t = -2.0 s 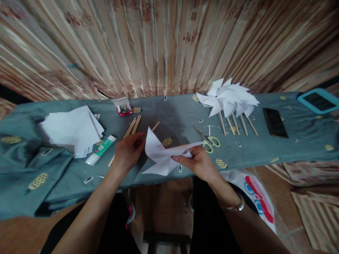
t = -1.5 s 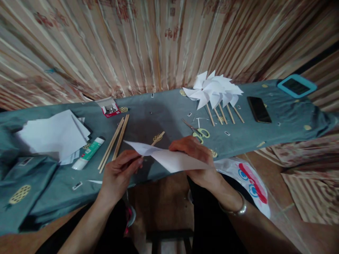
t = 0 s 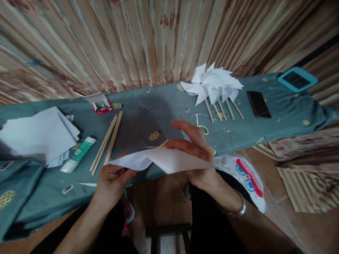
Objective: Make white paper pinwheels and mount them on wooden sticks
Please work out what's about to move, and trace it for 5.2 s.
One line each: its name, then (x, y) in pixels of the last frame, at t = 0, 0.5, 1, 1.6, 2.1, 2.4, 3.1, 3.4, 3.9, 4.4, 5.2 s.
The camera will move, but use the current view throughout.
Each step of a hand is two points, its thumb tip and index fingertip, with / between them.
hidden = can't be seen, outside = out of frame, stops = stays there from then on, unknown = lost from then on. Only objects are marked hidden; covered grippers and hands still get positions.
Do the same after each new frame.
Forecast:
white paper pinwheel: (158, 159) (158, 159) (158, 153) (160, 157) (160, 161) (161, 161) (162, 157) (163, 156) (162, 154) (164, 154) (154, 117)
wooden stick: (160, 146) (161, 146) (164, 146) (157, 149) (149, 157) (150, 158) (154, 152) (154, 151) (156, 148) (151, 152) (147, 141)
left hand: (142, 167)/(139, 169) (142, 166)/(139, 164) (142, 166)/(143, 163) (136, 166)/(141, 165) (129, 169)/(138, 162) (132, 170)/(141, 163) (134, 168)/(140, 163) (135, 168)/(141, 159) (138, 164)/(145, 159) (141, 160)/(147, 157) (148, 144)/(147, 142)
right hand: (171, 153)/(165, 147) (173, 152)/(166, 147) (173, 149)/(166, 149) (173, 150)/(163, 140) (173, 154)/(161, 148) (174, 154)/(163, 151) (171, 151)/(165, 145) (173, 150)/(168, 145) (171, 148)/(165, 147) (175, 147)/(167, 144) (181, 125)/(187, 109)

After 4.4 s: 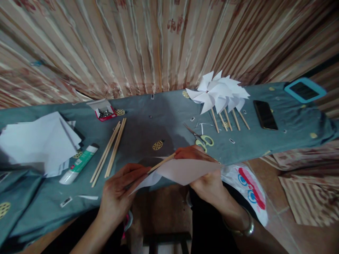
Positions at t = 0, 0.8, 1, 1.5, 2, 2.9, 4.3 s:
white paper pinwheel: (171, 171) (161, 131) (157, 125) (158, 124) (162, 125) (159, 118) (163, 125)
wooden stick: (156, 167) (152, 156) (148, 163) (150, 165) (154, 170) (159, 163) (159, 164)
left hand: (145, 176)/(152, 173) (154, 160)/(152, 155) (155, 157)/(154, 150) (157, 159)/(154, 149) (158, 160)/(156, 150) (162, 165)/(158, 157) (162, 170)/(158, 164)
right hand: (182, 164)/(175, 162) (189, 140)/(195, 122) (189, 136)/(186, 127) (168, 148)/(166, 137) (165, 154)/(162, 152) (150, 186)/(157, 190) (187, 129)/(187, 125)

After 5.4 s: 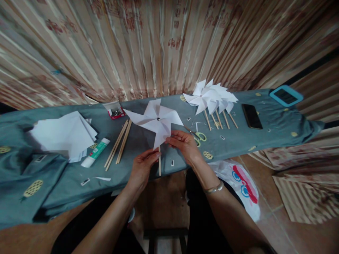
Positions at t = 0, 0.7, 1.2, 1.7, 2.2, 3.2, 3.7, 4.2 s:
white paper pinwheel: (158, 119) (163, 122) (161, 121) (158, 120) (160, 120) (167, 125) (165, 123) (163, 122)
right hand: (165, 138)/(166, 136) (185, 124)/(188, 119) (182, 127)/(182, 129) (174, 135)/(175, 139) (166, 141)/(167, 147) (185, 128)/(185, 126) (182, 130)/(184, 126) (179, 133)/(180, 130)

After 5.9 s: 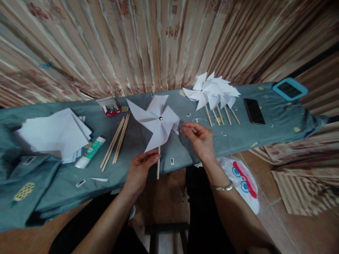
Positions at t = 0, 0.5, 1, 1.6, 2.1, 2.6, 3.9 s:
wooden stick: (159, 150) (160, 151) (159, 149) (159, 148) (159, 157) (159, 151) (159, 148)
right hand: (181, 128)/(182, 126) (181, 125)/(181, 122) (178, 129)/(179, 127) (173, 135)/(173, 133) (168, 139)/(168, 137) (161, 144)/(164, 142) (177, 126)/(179, 124)

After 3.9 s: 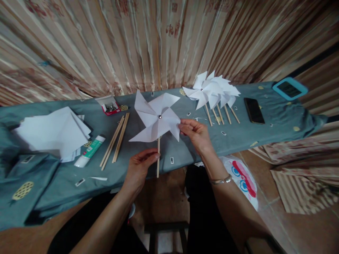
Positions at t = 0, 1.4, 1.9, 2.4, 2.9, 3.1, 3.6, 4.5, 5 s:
white paper pinwheel: (159, 116) (161, 118) (155, 111) (154, 106) (196, 81) (198, 85) (195, 93) stops
wooden stick: (159, 147) (160, 150) (157, 144) (160, 140) (197, 113) (204, 111) (204, 115) (205, 118) (205, 118)
left hand: (162, 155)/(157, 151) (164, 154)/(159, 150) (159, 149)/(155, 145) (160, 143)/(157, 138) (160, 143)/(155, 137) (158, 141)/(154, 135) (159, 138)/(156, 132) (156, 143)/(157, 140) (160, 153)/(164, 150)
right hand: (177, 125)/(179, 123) (162, 139)/(164, 142) (154, 156)/(155, 151) (156, 154)/(155, 154) (194, 121)/(193, 123) (203, 119)/(204, 120) (204, 122)/(207, 123) (188, 121)/(188, 121) unknown

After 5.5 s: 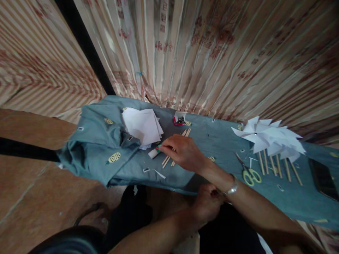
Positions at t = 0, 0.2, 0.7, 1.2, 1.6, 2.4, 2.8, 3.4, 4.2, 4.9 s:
folded white paper triangle: hidden hidden hidden (147, 128) (174, 127) (218, 164) (217, 163) (210, 160) stops
left hand: (236, 194)/(228, 198) (238, 210)/(238, 211) (235, 210)/(237, 207) (235, 210)/(238, 207) (226, 194)/(229, 192) (216, 182)/(214, 174) (206, 167)/(205, 159) (216, 189)/(221, 175) (218, 191)/(217, 172) (219, 192)/(217, 172)
right hand: (158, 148)/(161, 151) (156, 140)/(156, 141) (153, 139)/(154, 141) (153, 140)/(157, 141) (190, 137)/(190, 140) (226, 176)/(221, 176) (228, 166)/(225, 168) (222, 159)/(220, 160) stops

